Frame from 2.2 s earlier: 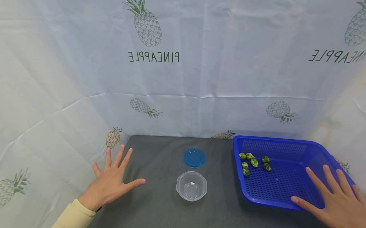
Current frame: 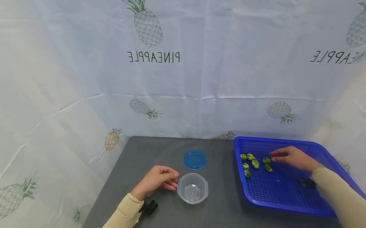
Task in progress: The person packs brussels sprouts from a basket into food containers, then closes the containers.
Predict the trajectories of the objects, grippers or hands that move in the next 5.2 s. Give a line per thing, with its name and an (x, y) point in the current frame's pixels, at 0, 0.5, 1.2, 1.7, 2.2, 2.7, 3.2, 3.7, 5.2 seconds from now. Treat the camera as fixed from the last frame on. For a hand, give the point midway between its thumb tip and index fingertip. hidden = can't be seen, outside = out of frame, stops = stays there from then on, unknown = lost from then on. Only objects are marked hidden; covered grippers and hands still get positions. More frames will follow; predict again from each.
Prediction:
green brussels sprout: (266, 161) (266, 160) (266, 161) (265, 161) (265, 161) (266, 159) (256, 158) (207, 169) (188, 193)
right hand: (273, 159) (270, 160) (269, 161) (269, 162) (268, 162) (269, 161) (257, 159) (207, 172) (189, 187)

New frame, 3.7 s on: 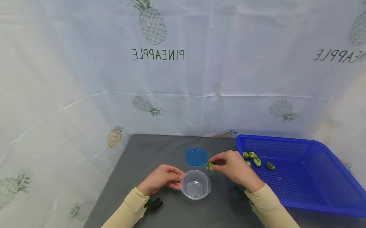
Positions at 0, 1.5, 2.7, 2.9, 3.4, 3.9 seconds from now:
green brussels sprout: (209, 166) (190, 189) stops
right hand: (210, 169) (192, 184) (262, 160) (261, 160) stops

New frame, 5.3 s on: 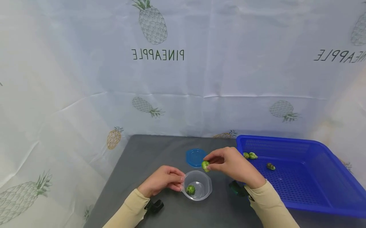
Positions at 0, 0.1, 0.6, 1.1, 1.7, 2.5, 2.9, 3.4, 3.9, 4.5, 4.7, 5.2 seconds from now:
pale green brussels sprout: (206, 166) (202, 167) (195, 177) (194, 179) (194, 182) stops
right hand: (206, 167) (201, 169) (193, 180) (194, 182) (192, 182) (241, 162) (270, 163) (263, 167) (255, 172) (251, 175) stops

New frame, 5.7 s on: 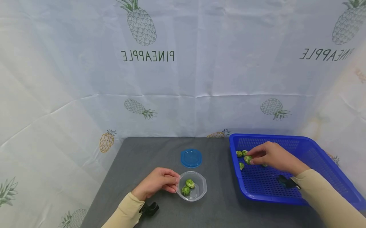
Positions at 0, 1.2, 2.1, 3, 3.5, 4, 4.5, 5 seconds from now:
green brussels sprout: (248, 160) (190, 187) (193, 194) stops
right hand: (249, 162) (190, 190) (190, 194) (256, 160) (267, 162) (265, 164) (264, 164) (261, 163)

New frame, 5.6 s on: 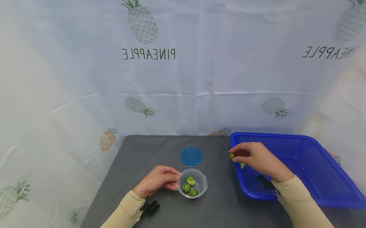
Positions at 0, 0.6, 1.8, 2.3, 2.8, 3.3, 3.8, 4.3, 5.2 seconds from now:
dark brownish brussels sprout: (232, 156) (198, 167) (195, 180) (197, 185) stops
right hand: (232, 159) (198, 169) (193, 183) (193, 182) (226, 160) (250, 151) (250, 153) (251, 156) (249, 157)

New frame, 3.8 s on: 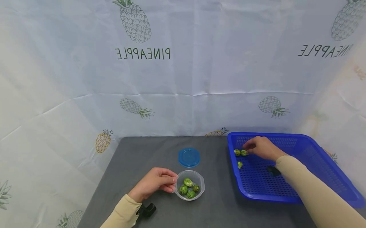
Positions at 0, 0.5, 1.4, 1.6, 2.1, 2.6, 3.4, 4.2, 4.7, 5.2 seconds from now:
light green brussels sprout: (244, 153) (245, 155) (246, 154) (248, 154) (230, 153) (197, 165) (183, 189) (185, 192) stops
right hand: (247, 153) (248, 156) (247, 157) (249, 157) (231, 156) (197, 168) (182, 192) (195, 181) (236, 158) (243, 162)

